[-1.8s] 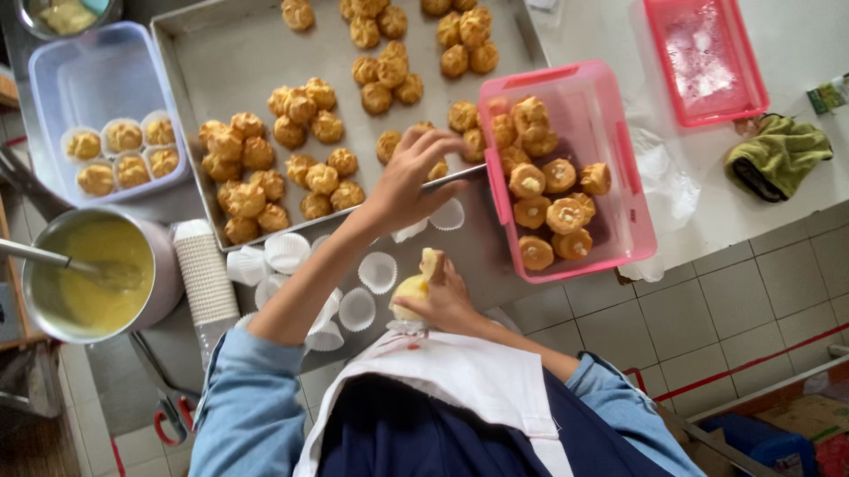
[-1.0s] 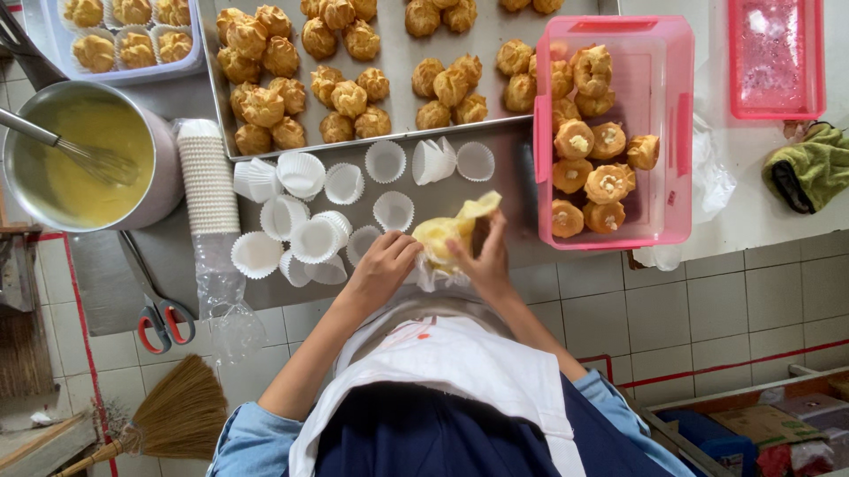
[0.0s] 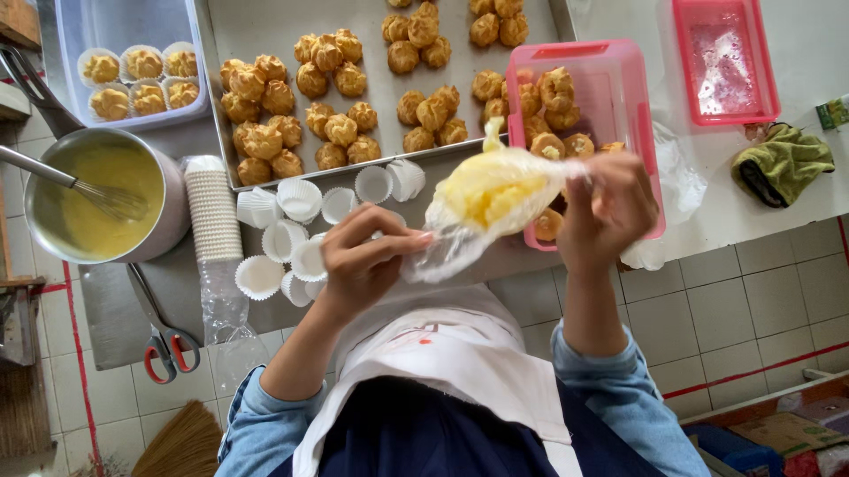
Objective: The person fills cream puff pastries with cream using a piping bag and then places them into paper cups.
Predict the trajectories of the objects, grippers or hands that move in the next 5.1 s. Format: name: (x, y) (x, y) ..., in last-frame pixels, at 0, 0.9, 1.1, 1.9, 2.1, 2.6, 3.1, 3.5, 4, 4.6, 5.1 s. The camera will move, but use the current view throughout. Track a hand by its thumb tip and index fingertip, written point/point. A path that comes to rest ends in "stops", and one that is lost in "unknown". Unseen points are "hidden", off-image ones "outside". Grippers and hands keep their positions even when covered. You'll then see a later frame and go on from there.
clear piping bag of yellow cream: (491, 192) (458, 170) (470, 160) (419, 158) (428, 162) (446, 242) (433, 259) (430, 260) (436, 255) (434, 260) (427, 258)
golden cream puff: outside outside outside outside outside outside outside outside outside (403, 189) hidden
left hand: (425, 241)/(429, 236) (396, 230)/(375, 215) (467, 258)/(404, 127) (358, 123)/(364, 133) (386, 150)/(386, 162) (439, 288)/(450, 283) (358, 130)/(360, 124) outside outside (411, 215)/(415, 168) (404, 221)/(422, 207)
right hand: (573, 164)/(583, 168) (535, 98)/(532, 109) (529, 102)/(529, 110) (455, 219)/(437, 235) (470, 186)/(441, 171) (427, 255)/(440, 229) (413, 257)/(425, 237) (413, 256)/(432, 233) (420, 247)/(435, 227) (418, 251)/(435, 230) (409, 241)/(421, 231)

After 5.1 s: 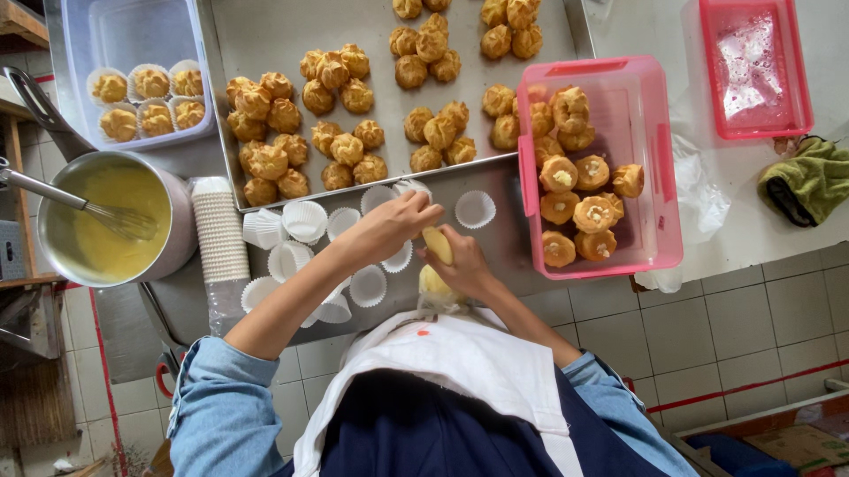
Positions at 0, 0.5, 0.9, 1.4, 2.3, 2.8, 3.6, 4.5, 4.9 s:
golden cream puff: hidden hidden hidden hidden (469, 165) (635, 218) (474, 174) (410, 213) (406, 221)
left hand: (413, 231)/(432, 219) (421, 236)/(428, 220) (425, 237)/(430, 222) (430, 240)/(430, 221) (479, 192)/(492, 141) (631, 241)/(683, 203) (474, 200)/(488, 148) (407, 230)/(423, 194) (405, 247)/(420, 205)
right hand: (419, 252)/(431, 241) (422, 247)/(431, 239) (427, 239)/(427, 239) (429, 240)/(434, 225) (441, 233)/(443, 239) (423, 270)/(448, 232) (422, 242)/(435, 236) (421, 232)/(429, 228) (419, 233)/(430, 231)

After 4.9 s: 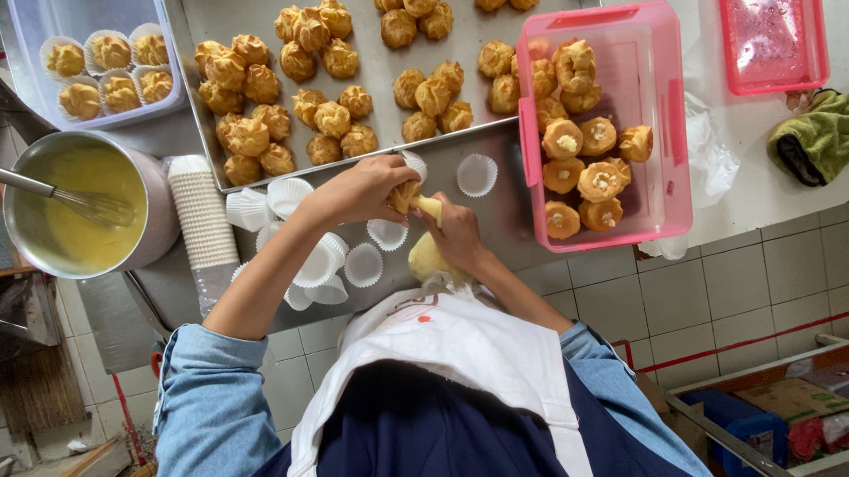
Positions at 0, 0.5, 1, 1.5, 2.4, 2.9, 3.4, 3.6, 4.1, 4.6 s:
clear piping bag of yellow cream: (430, 252) (435, 252) (437, 259) (436, 244) (439, 247) (454, 201) (434, 191) (417, 210) (402, 217) (429, 200)
golden cream puff: (402, 195) (433, 136) (637, 217) stops
left hand: (403, 227)/(417, 182) (445, 179)/(458, 118) (640, 220)/(700, 182) (382, 288)/(393, 267) (418, 287)/(415, 278) (394, 232)/(394, 220) (385, 212)/(377, 220) (375, 240)/(363, 236) (387, 309)/(313, 132) (427, 138)/(424, 109)
right hand: (417, 210)/(428, 207) (429, 208)/(433, 202) (426, 216)/(432, 202) (442, 220)/(453, 206) (463, 249)/(458, 244) (506, 171)/(517, 169) (488, 150)/(501, 147) (484, 159)/(499, 158) (430, 186)/(443, 178) (399, 174)/(396, 160)

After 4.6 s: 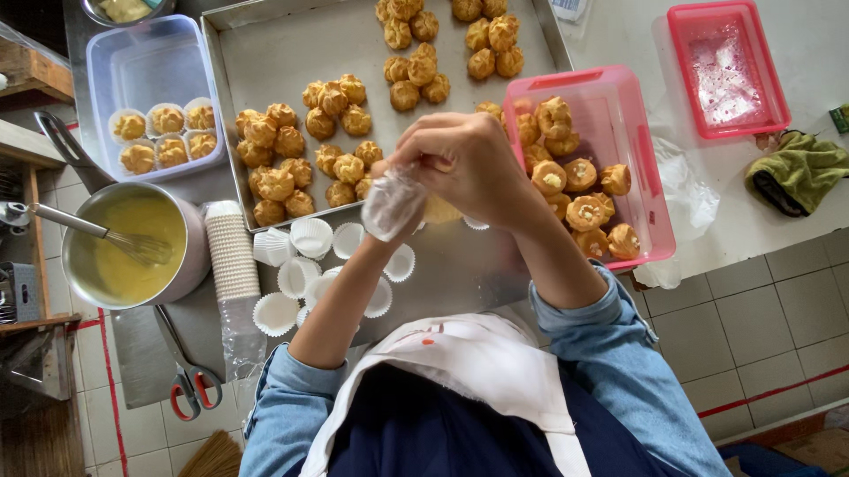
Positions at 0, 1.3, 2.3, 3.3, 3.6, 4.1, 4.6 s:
clear piping bag of yellow cream: (424, 201) (454, 252) (457, 255) (445, 267) stops
golden cream puff: (405, 5) hidden outside (433, 196) (429, 197) (426, 204) (426, 205)
left hand: (421, 157)/(418, 137) (440, 301)/(464, 287) outside (427, 206)/(443, 174) (419, 221)/(443, 176) (409, 225)/(434, 188) (413, 224)/(434, 189)
right hand: (398, 172)/(395, 161) (433, 256)/(451, 235) (439, 242)/(459, 224) (423, 243)/(443, 223) (419, 240)/(434, 224) (422, 233)/(435, 228) (428, 226)/(429, 220)

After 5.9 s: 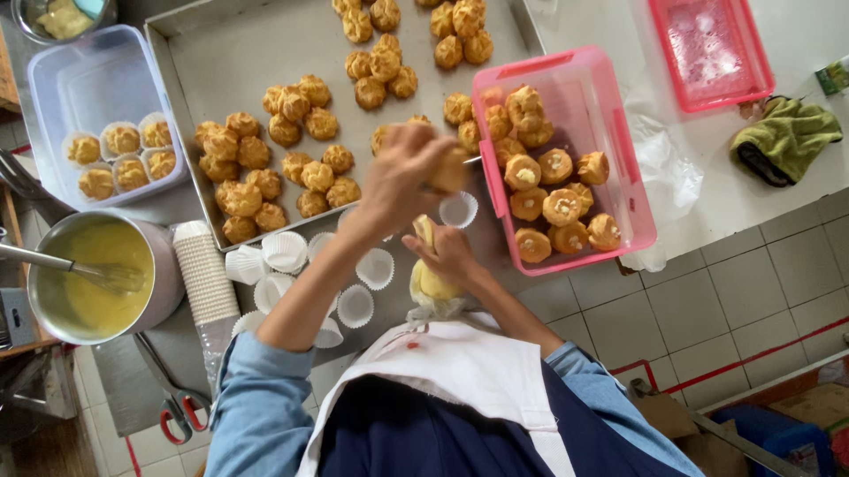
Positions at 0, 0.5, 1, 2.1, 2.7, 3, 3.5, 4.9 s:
clear piping bag of yellow cream: (431, 276) (428, 270) (422, 269) (421, 248) (423, 242) (423, 252) (417, 266) (415, 267)
golden cream puff: (446, 170) (587, 128) (571, 112) stops
golden cream puff: (357, 27) (357, 27) (357, 27) (357, 27) (345, 3) (354, 89) (383, 209) hidden
left hand: (455, 194)/(454, 149) (575, 138)/(615, 98) (373, 74)/(378, 51) (328, 16)/outside (347, 9)/outside (357, 96)/(356, 51) (380, 221)/(391, 188) (374, 223)/(390, 208)
right hand: (407, 238)/(420, 238) (415, 264)/(434, 228) (405, 254)/(422, 227) (407, 206)/(416, 205) (414, 208)/(419, 207) (415, 214)/(422, 215) (399, 222)/(406, 223) (395, 228)/(402, 224)

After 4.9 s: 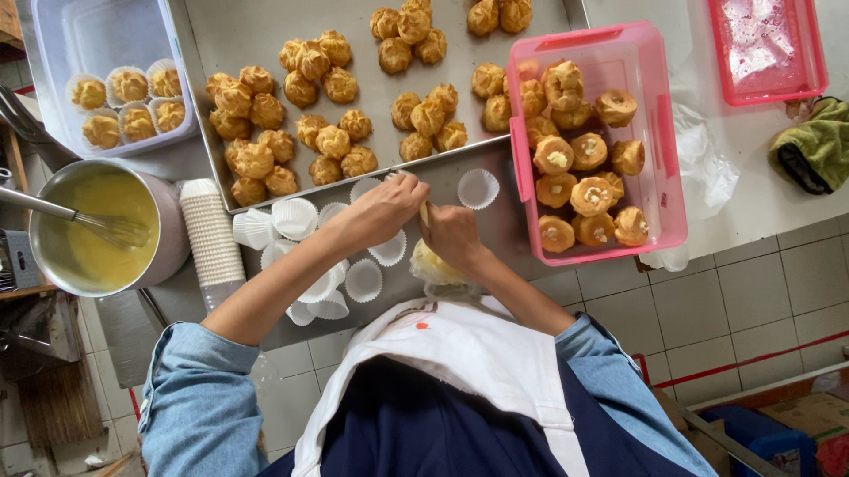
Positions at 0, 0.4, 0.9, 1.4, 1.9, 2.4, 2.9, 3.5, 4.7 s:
golden cream puff: hidden hidden (396, 188) (389, 187) (395, 189) (401, 191) (410, 201) (407, 204) hidden
left hand: (398, 211)/(417, 197) (396, 199)/(409, 183) (380, 201)/(396, 178) (380, 196)/(392, 170) (376, 195)/(395, 170) (391, 203)/(405, 175) (408, 221)/(418, 192) (414, 218)/(418, 191) (405, 192)/(412, 181)
right hand: (418, 216)/(425, 212) (416, 216)/(429, 211) (412, 229)/(445, 199) (426, 206)/(438, 210) (411, 208)/(431, 194) (431, 200)/(430, 213) (425, 204)/(428, 209) (417, 207)/(425, 206) (422, 211)/(430, 220)

